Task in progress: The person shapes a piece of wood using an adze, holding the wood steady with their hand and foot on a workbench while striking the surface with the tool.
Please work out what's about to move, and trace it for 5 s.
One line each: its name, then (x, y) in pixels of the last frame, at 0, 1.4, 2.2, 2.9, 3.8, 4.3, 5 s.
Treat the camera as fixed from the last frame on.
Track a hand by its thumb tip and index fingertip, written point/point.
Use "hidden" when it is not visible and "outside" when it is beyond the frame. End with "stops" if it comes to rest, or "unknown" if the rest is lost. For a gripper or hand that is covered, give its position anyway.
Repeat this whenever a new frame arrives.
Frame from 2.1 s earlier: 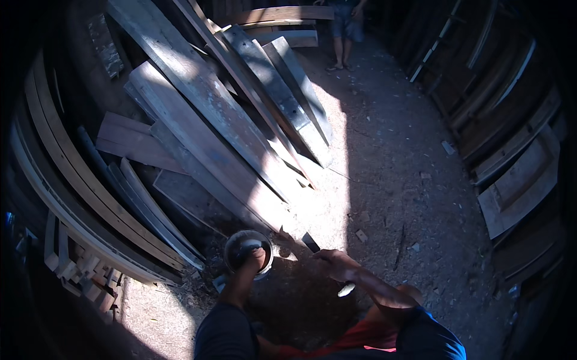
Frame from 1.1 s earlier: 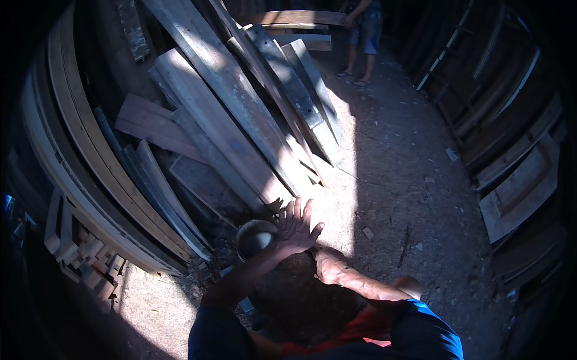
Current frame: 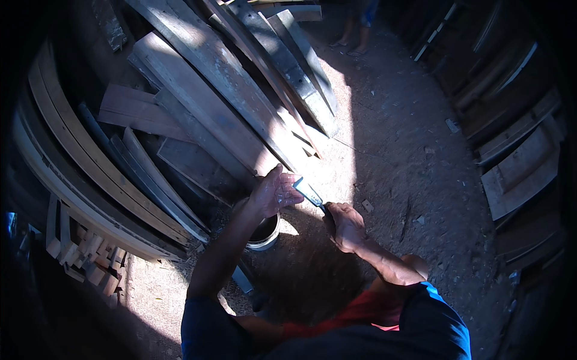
wide steel chisel with dark handle: (325, 210) (330, 213) (333, 219) (330, 221) (305, 229) (289, 259) (250, 280)
left hand: (278, 164)/(302, 178) (288, 191)/(293, 195) (288, 202)/(311, 204) (284, 202)/(309, 202) (273, 199)/(277, 197) (235, 222)/(237, 214) (242, 275)/(242, 266)
right hand: (328, 215)/(329, 219) (334, 221)/(337, 215) (334, 227)/(332, 221) (330, 227)/(329, 222) (311, 233)/(295, 210) (291, 267)/(279, 248) (257, 291)/(246, 273)

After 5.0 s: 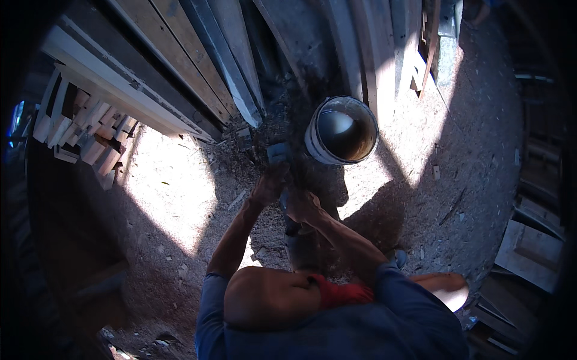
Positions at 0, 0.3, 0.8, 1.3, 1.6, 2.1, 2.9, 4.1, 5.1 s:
wide steel chisel with dark handle: (290, 192) (300, 217) (305, 217) (306, 224) (287, 176) (282, 176) (295, 208) (293, 187) (291, 161)
left hand: (285, 184)/(289, 173) (290, 203)/(293, 191) (294, 209)/(296, 194) (294, 212)/(295, 198) (287, 181)/(287, 168) (283, 177)/(283, 160) (286, 198)/(289, 186) (286, 184)/(287, 167) (276, 156)/(271, 143)
right hand: (293, 208)/(288, 181) (297, 226)/(295, 198) (301, 224)/(296, 205) (296, 231)/(296, 216) (286, 191)/(287, 177) (281, 183)/(281, 171) (295, 219)/(291, 197) (291, 201)/(290, 184) (299, 173)/(297, 150)

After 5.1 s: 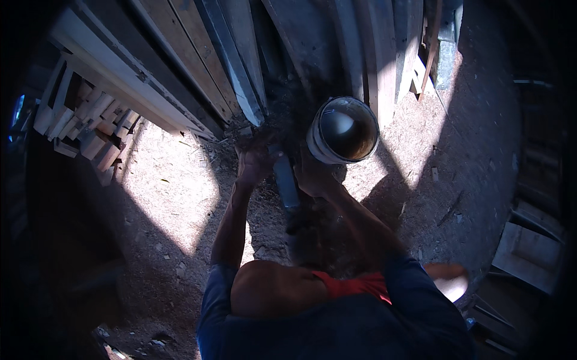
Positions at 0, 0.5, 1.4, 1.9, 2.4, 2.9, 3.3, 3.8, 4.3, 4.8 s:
wide steel chisel with dark handle: (293, 159) (308, 195) (302, 183) (302, 196) (306, 202) (317, 200) (309, 205) (308, 203) (306, 205) (307, 207)
left hand: (278, 154)/(274, 141) (288, 187)/(290, 183) (293, 182)/(292, 164) (298, 202)/(294, 177) (283, 183)/(280, 174) (289, 180)/(295, 172) (296, 184)/(299, 168) (296, 184)/(299, 170) (293, 185)/(295, 169) (283, 181)/(280, 169)
right hand: (301, 171)/(300, 149) (308, 201)/(310, 181) (298, 184)/(295, 166) (303, 208)/(300, 193) (306, 209)/(306, 188) (317, 208)/(313, 203) (311, 211)/(302, 213) (309, 210)/(301, 212) (307, 212)/(302, 215) (309, 219)/(305, 192)

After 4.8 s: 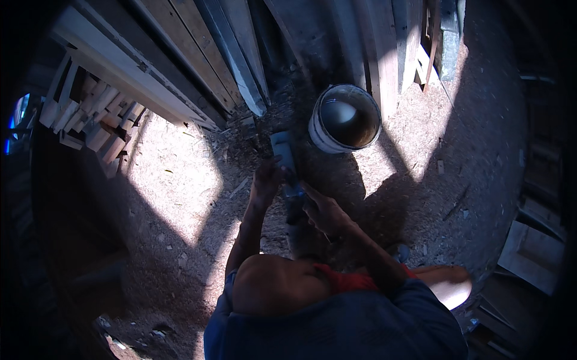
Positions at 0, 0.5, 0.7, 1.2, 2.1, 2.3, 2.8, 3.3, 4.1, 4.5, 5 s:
wide steel chisel with dark handle: (307, 196) (305, 208) (294, 174) (296, 167) (297, 175) (297, 156) (304, 168) (302, 178) (303, 189) (308, 192) (299, 197)
left hand: (284, 170)/(281, 158) (295, 200)/(297, 186) (287, 172)/(289, 162) (288, 166)/(290, 154) (290, 174)/(291, 160) (286, 153)/(284, 136) (279, 165)/(271, 150) (295, 179)/(292, 159) (280, 165)/(284, 163) (282, 172)/(286, 165) (284, 172)/(285, 159)
right hand: (308, 209)/(305, 181) (304, 215)/(301, 190) (293, 186)/(293, 167) (294, 181)/(292, 170) (300, 191)/(294, 165) (304, 170)/(304, 146) (299, 175)/(298, 151) (300, 181)/(298, 159) (303, 198)/(304, 173) (304, 202)/(304, 191) (295, 204)/(291, 204)

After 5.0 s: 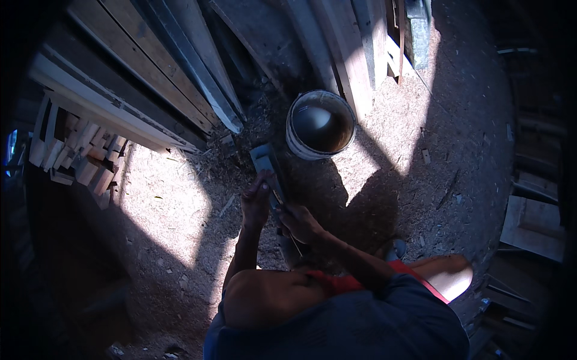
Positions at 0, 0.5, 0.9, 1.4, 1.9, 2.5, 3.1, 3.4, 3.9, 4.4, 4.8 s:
wide steel chisel with dark handle: (284, 209) (283, 206) (291, 202) (305, 198) (340, 125) (320, 186) (309, 200) (305, 203) (282, 176) (290, 192) (291, 197)
left hand: (266, 186)/(266, 173) (264, 185)/(264, 173) (261, 181)/(265, 183) (252, 179)/(259, 178) (262, 179)/(261, 174) (280, 169)/(282, 162) (280, 184)/(282, 187) (267, 184)/(270, 186) (277, 184)/(269, 165) (281, 202)/(275, 183) (263, 190)/(262, 180)
right hand: (281, 216)/(277, 217) (283, 215)/(279, 212) (295, 209)/(290, 197) (310, 204)/(304, 193) (339, 134)/(338, 135) (322, 192)/(316, 193) (315, 212)/(301, 188) (310, 211)/(299, 195) (284, 178)/(278, 163) (294, 199)/(287, 185) (296, 206)/(286, 190)

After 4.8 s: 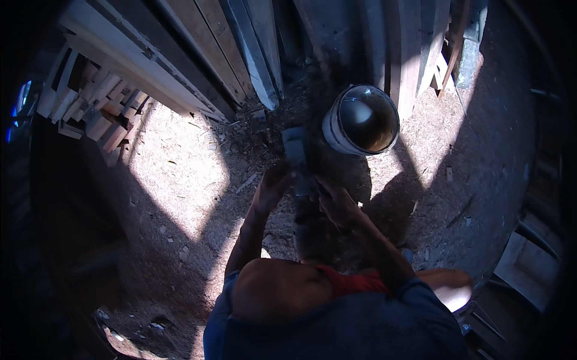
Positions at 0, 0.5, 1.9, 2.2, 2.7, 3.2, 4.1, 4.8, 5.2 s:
wide steel chisel with dark handle: (320, 187) (323, 193) (312, 142) (318, 166) (347, 176) (380, 120) (397, 210) (361, 225) (362, 189)
left hand: (292, 175)/(292, 164) (295, 170)/(296, 161) (294, 141)/(295, 127) (271, 173)/(264, 163) (256, 201)/(252, 194) (250, 240)/(246, 235) (319, 223)/(321, 208) (280, 251)/(257, 218) (292, 222)/(259, 216)
right hand: (324, 197)/(315, 179) (331, 203)/(318, 180) (316, 156)/(311, 135) (320, 171)/(315, 152) (349, 181)/(338, 162) (381, 127)/(374, 121) (401, 210)/(408, 200) (367, 223)/(366, 213) (362, 200)/(364, 186)

